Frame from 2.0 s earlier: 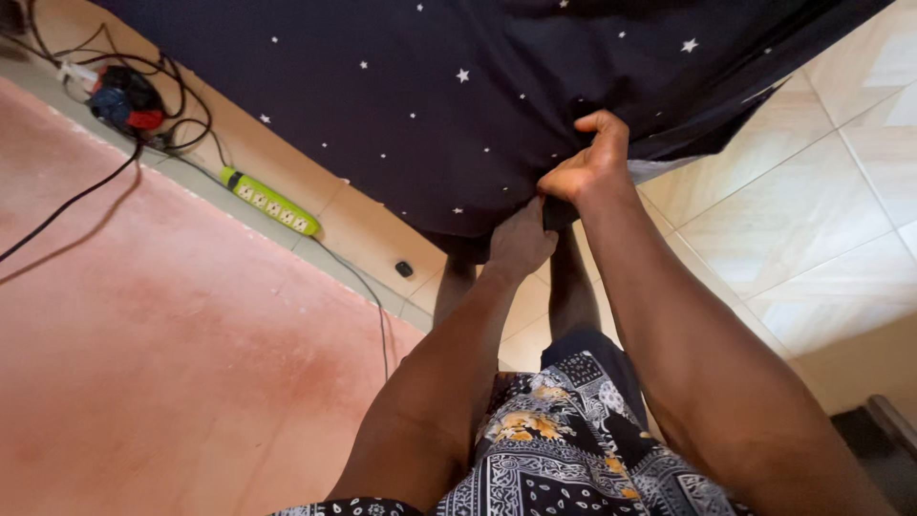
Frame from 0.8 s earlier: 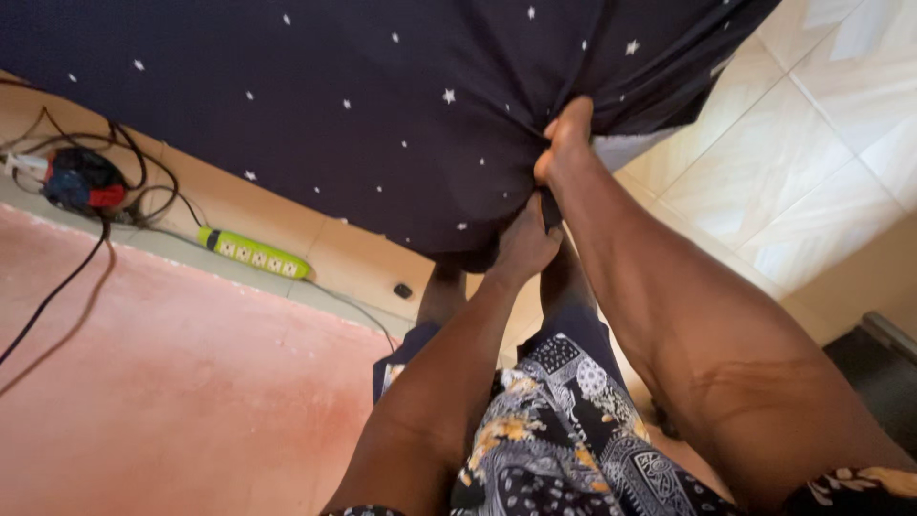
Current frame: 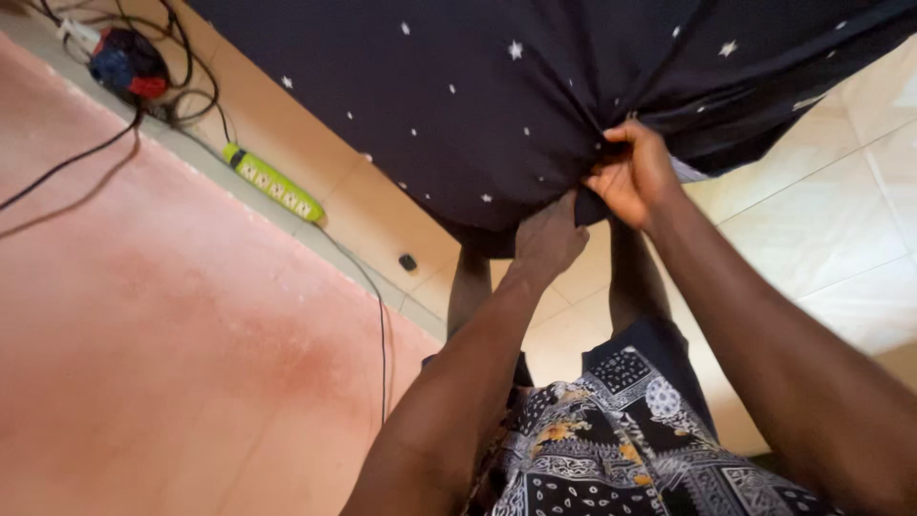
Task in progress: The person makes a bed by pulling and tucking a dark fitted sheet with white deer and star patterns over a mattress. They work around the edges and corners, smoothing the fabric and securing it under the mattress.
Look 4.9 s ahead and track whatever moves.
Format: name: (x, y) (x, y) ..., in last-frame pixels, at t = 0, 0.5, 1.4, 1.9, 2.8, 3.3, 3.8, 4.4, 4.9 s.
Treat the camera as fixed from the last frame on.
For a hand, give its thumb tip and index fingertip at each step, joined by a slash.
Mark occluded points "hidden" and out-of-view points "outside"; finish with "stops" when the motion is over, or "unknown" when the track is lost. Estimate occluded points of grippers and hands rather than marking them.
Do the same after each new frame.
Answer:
dark sheet with white deer and stars: (516, 93) (519, 107) (516, 79) (502, 45) outside (550, 31) (628, 18) (629, 26) outside
left hand: (583, 229)/(572, 183) (589, 230)/(566, 187) (662, 221)/(682, 143) (683, 181)/(672, 120) (742, 132)/(684, 104) (718, 154)/(676, 127) (713, 156)/(682, 132) (715, 160)/(682, 110) (715, 156)/(677, 98)
right hand: (609, 128)/(588, 115) (658, 165)/(662, 168) (768, 101)/(765, 102) (774, 113)/(764, 96) (731, 26)/(716, 31) (732, 33)/(726, 43) (764, 14)/outside outside outside

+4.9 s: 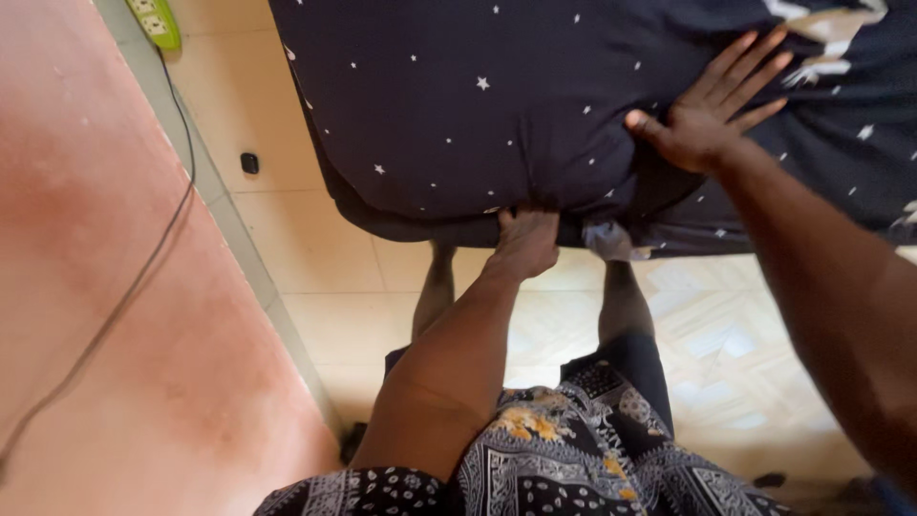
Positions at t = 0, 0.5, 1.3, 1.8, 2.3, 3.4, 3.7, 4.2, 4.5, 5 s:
dark sheet with white deer and stars: (587, 115) (634, 124) (694, 166) (676, 182) (653, 167) (649, 152) (642, 134) (650, 126) (657, 125) (645, 121)
left hand: (550, 247)/(554, 192) (555, 248)/(555, 193) (615, 254)/(586, 226) (605, 261)/(607, 237) (627, 243)/(624, 229) (671, 267)/(689, 218) (699, 244)/(689, 223) (691, 229)/(684, 222) (699, 241)/(687, 222) (692, 241)/(685, 213)
right hand: (629, 115)/(747, 49) (635, 119)/(741, 47) (674, 215)/(669, 216) (710, 261)/(706, 257) (658, 224)/(642, 216) (830, 229)/(825, 233) (812, 218)/(774, 211) (818, 161)/(764, 167) (820, 160)/(764, 176) (823, 161)/(767, 160)

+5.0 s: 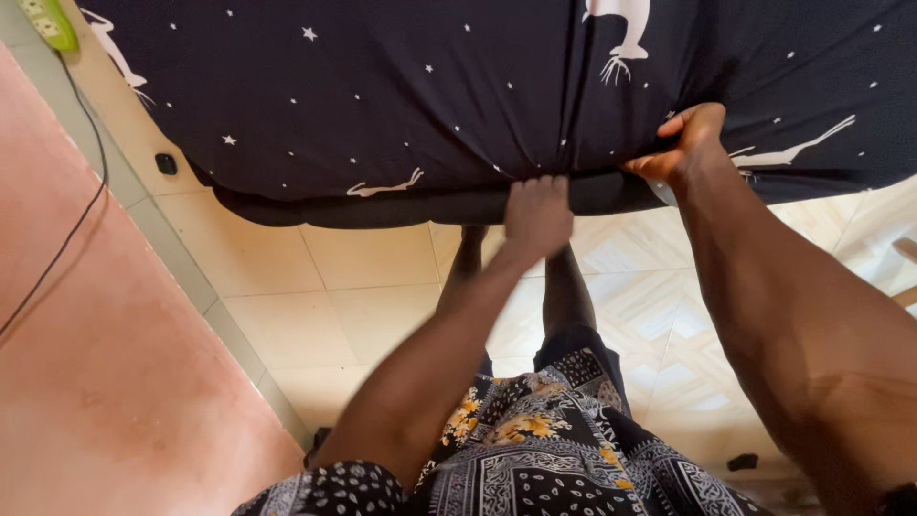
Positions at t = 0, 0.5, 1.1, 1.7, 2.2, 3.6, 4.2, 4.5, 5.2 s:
dark sheet with white deer and stars: (509, 89) (501, 94) (507, 84) (536, 80) (657, 78) (716, 136) (693, 147) (716, 140) (724, 143)
left hand: (564, 211)/(560, 183) (600, 221)/(615, 168) (635, 218)/(621, 159) (628, 217)/(622, 164) (616, 209)/(614, 159) (638, 205)/(618, 165) (794, 142)/(802, 116) (811, 145)/(821, 141) (884, 150)/(881, 123)
right hand: (673, 122)/(638, 127) (671, 107)/(642, 113) (666, 106)/(643, 116) (659, 104)/(639, 113) (645, 113)/(626, 118) (770, 96)/(746, 98) (870, 128)/(885, 119) (897, 112)/(895, 120) (898, 163)/outside

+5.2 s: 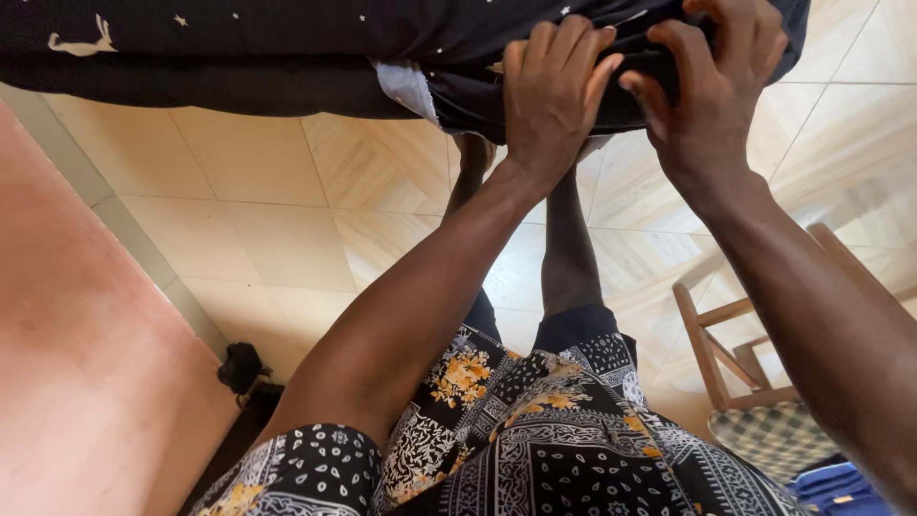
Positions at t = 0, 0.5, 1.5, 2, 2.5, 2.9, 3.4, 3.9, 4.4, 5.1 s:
dark sheet with white deer and stars: (430, 29) (422, 15) (437, 32) (445, 37) (431, 34) (430, 10) (405, 1) (408, 16) (413, 30) (400, 14)
left hand: (623, 61)/(610, 20) (663, 91)/(672, 82) (544, 128)/(554, 136) (549, 152)/(550, 120) (554, 159)/(589, 106) (550, 171)/(585, 105) (576, 164)/(586, 115) (576, 148)/(585, 114) (501, 154)/(500, 102) (510, 135)/(508, 118)
right hand: (631, 77)/(661, 50) (702, 96)/(697, 97) (702, 134)/(723, 136) (684, 149)/(689, 142) (750, 95)/(750, 75) (748, 79)/(719, 87) (737, 90)/(719, 94) (736, 76)/(711, 84) (744, 84)/(722, 90) (749, 82)/(721, 90)

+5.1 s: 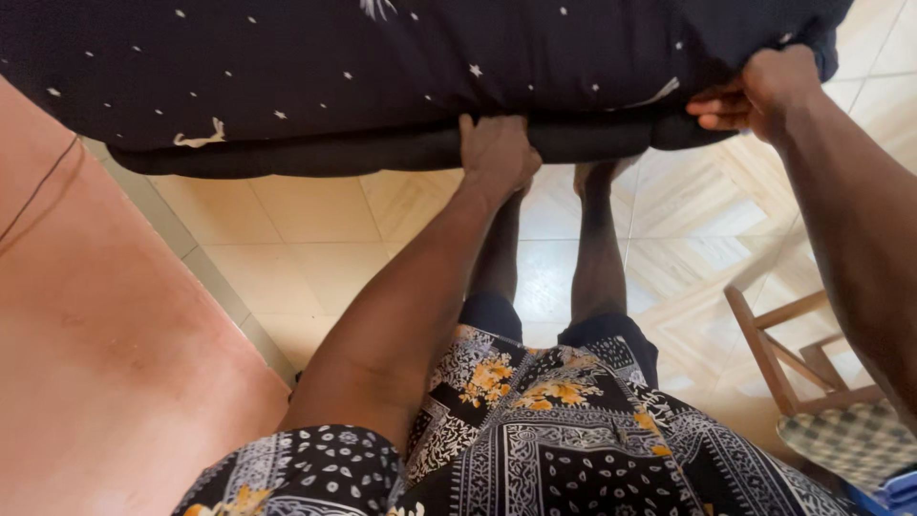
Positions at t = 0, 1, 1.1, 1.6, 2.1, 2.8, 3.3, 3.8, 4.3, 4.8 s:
dark sheet with white deer and stars: (415, 60) (398, 45) (389, 41) (390, 7) (386, 4) outside outside outside outside outside
left hand: (523, 152)/(520, 137) (523, 157)/(509, 130) (523, 155)/(507, 131) (632, 171)/(631, 125) (691, 162)/(710, 98) (756, 117)/(697, 95) (751, 120)/(685, 97) (754, 121)/(691, 97) (773, 115)/(714, 86) (770, 119)/(723, 102)
right hand: (756, 73)/(730, 83) (746, 114)/(768, 93) (754, 105)/(770, 88) (722, 74)/(731, 82) (733, 72)/(731, 76) (798, 83)/(799, 67) (785, 34)/(784, 40) outside/(871, 16) outside/(780, 44) (798, 19)/(780, 15)

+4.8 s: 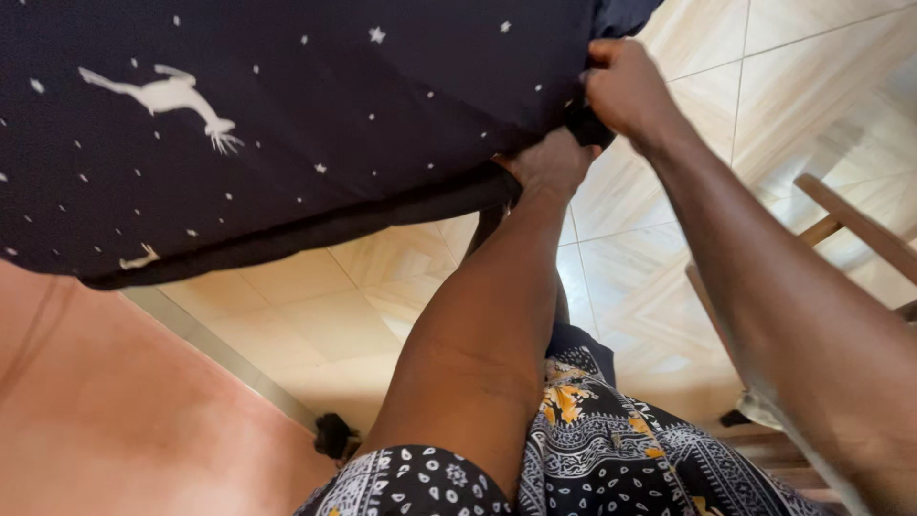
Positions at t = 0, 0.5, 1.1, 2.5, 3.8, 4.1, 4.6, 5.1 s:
dark sheet with white deer and stars: (287, 112) (312, 134) (330, 122) outside outside (571, 7) (556, 11) outside
left hand: (603, 151)/(569, 138) (584, 138)/(553, 124) (576, 115)/(554, 125) (515, 138)/(522, 104) (651, 101)/(589, 79) (657, 98)/(597, 73) (655, 76)/(591, 44) (650, 40)/(584, 43)
right hand: (584, 75)/(574, 71) (604, 60)/(605, 33) (597, 33)/(604, 27) (600, 40)/outside outside outside outside outside

